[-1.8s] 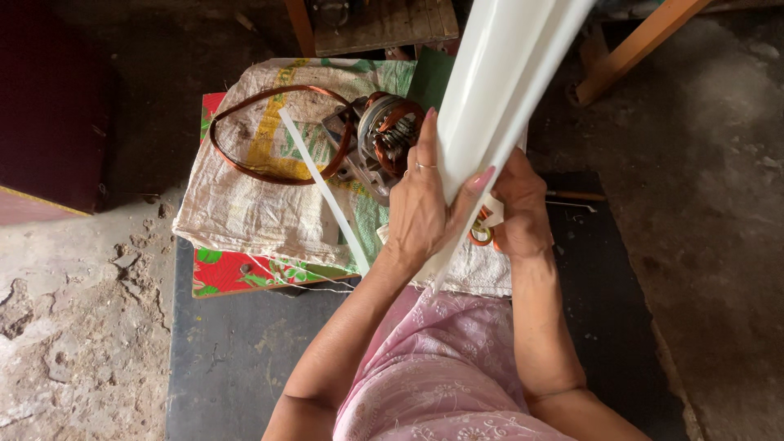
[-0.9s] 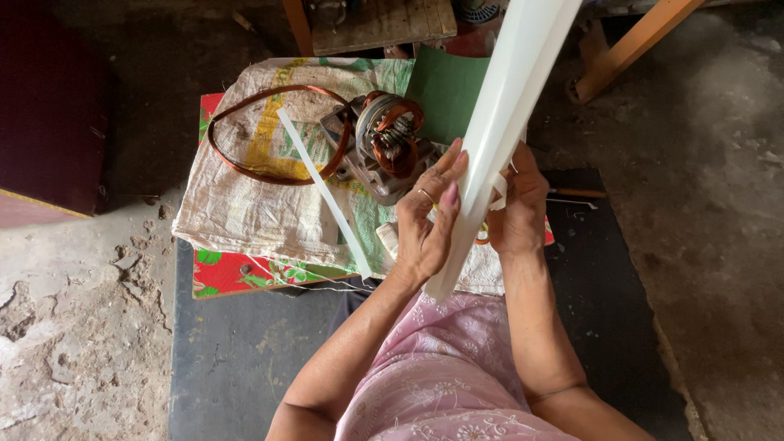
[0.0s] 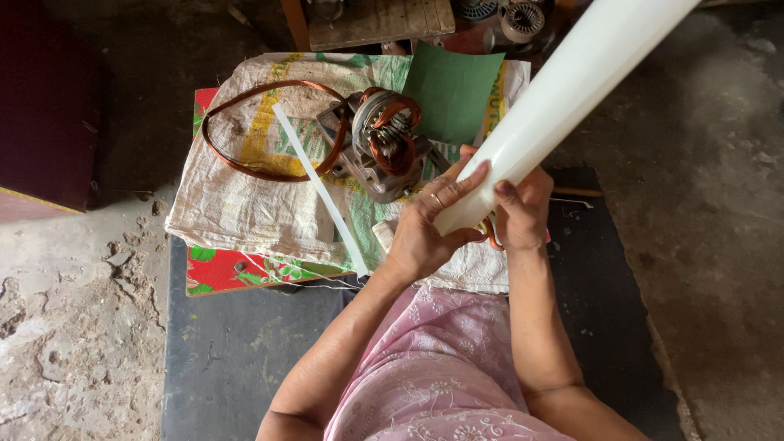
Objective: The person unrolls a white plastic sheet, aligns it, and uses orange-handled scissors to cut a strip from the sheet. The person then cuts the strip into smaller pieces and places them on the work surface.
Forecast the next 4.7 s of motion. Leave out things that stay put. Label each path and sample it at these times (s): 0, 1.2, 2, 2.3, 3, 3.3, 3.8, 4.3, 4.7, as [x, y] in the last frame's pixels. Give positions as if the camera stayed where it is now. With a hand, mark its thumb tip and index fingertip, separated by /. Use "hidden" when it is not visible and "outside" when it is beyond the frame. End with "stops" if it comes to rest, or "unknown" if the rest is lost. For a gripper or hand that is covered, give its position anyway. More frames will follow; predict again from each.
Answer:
rolled white plastic sheet: [557, 100] [496, 103] [410, 72] stops
long white plastic strip: [320, 186] [320, 186] [320, 186] [313, 166] [317, 134] [295, 133] [328, 147] [331, 139] [330, 138]
small green paper piece: hidden hidden hidden hidden [346, 228] [348, 228] [392, 200] [389, 196] [382, 196]
left hand: [484, 244]/[486, 170] [510, 174]/[466, 119] [358, 217]/[329, 204] [371, 242]/[336, 223] [324, 191]/[324, 192] [335, 196]/[327, 175] [371, 207]/[358, 183] [378, 200]/[373, 194] [378, 202]/[375, 191]
right hand: [502, 186]/[490, 144] [500, 195]/[521, 152] [487, 91]/[486, 86] [458, 182]/[461, 177] [368, 225]/[369, 214] [346, 232]/[352, 214] [404, 204]/[406, 198] [391, 203]/[395, 206] [388, 201]/[392, 205]

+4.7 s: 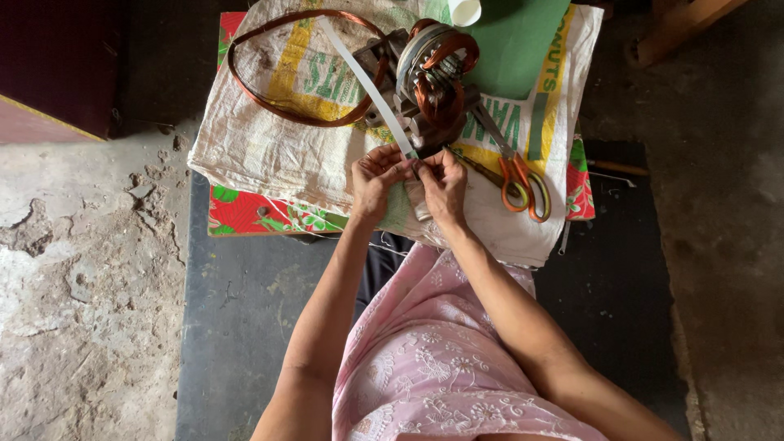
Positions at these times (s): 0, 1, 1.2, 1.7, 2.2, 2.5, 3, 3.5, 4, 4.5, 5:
long white plastic strip: [366, 83] [377, 82] [381, 82] [373, 88] [368, 84] [361, 89] [369, 92] [371, 88] [378, 91] [388, 95] [394, 99]
orange-handled scissors: [511, 162] [511, 162] [511, 162] [511, 162] [511, 162] [511, 162] [509, 164] [543, 199] [490, 191] [462, 177] [464, 178]
small green paper piece: [412, 156] [414, 159] [412, 156] [411, 159] [409, 159] [398, 167] [395, 169] [395, 168] [399, 168] [404, 171] [410, 172]
left hand: [407, 161]/[405, 149] [409, 157]/[407, 149] [415, 161]/[412, 156] [412, 161]/[410, 163] [410, 162]/[408, 163] [402, 167]/[400, 172] [398, 172]/[395, 174] [398, 170]/[395, 175] [401, 173]/[399, 177] [407, 178]/[405, 177] [410, 180]/[405, 175]
right hand: [417, 161]/[421, 167] [418, 169]/[422, 160] [419, 168]/[423, 161] [416, 169]/[427, 163] [414, 171]/[426, 165] [435, 179]/[445, 166] [519, 202]/[528, 172] [574, 236]/[570, 199] [517, 203]/[500, 191] [496, 187]/[474, 176] [489, 198]/[469, 177]

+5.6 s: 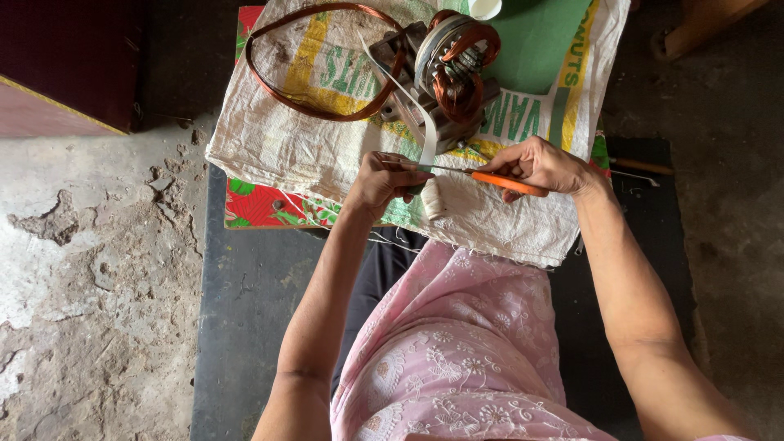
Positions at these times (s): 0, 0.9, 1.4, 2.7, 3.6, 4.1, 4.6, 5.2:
long white plastic strip: [408, 93] [407, 94] [324, 73] stops
orange-handled scissors: [478, 175] [477, 178] [478, 181] [522, 125] stops
small white plastic piece: hidden hidden [424, 175] [435, 164] [446, 154] [440, 169] [433, 174] [431, 179]
left hand: [423, 174]/[420, 171] [422, 176]/[420, 173] [422, 180]/[420, 176] [420, 180]/[419, 157] [416, 173]/[416, 152] [437, 169]/[436, 162] [437, 186]/[426, 176] [433, 186]/[425, 178]
right hand: [501, 194]/[484, 174] [501, 200]/[483, 174] [500, 206]/[485, 181] [453, 163]/[450, 149] [456, 158]/[459, 156] [451, 172]/[446, 165] [451, 180]/[439, 171] [452, 183]/[439, 178]

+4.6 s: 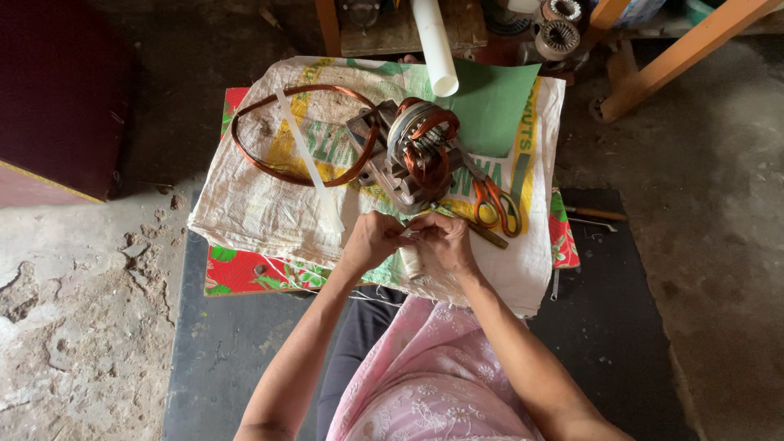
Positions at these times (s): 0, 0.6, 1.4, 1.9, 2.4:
small white plastic piece: [408, 230] [406, 234] hidden hidden [457, 149]
left hand: [412, 241]/[402, 233] [409, 241]/[400, 234] [402, 241]/[405, 232] [421, 236]/[420, 214] [327, 135]/[363, 115]
right hand: [425, 235]/[414, 227] [426, 237]/[414, 234] [422, 243]/[417, 230] [433, 229]/[429, 231] [463, 158]/[471, 161]

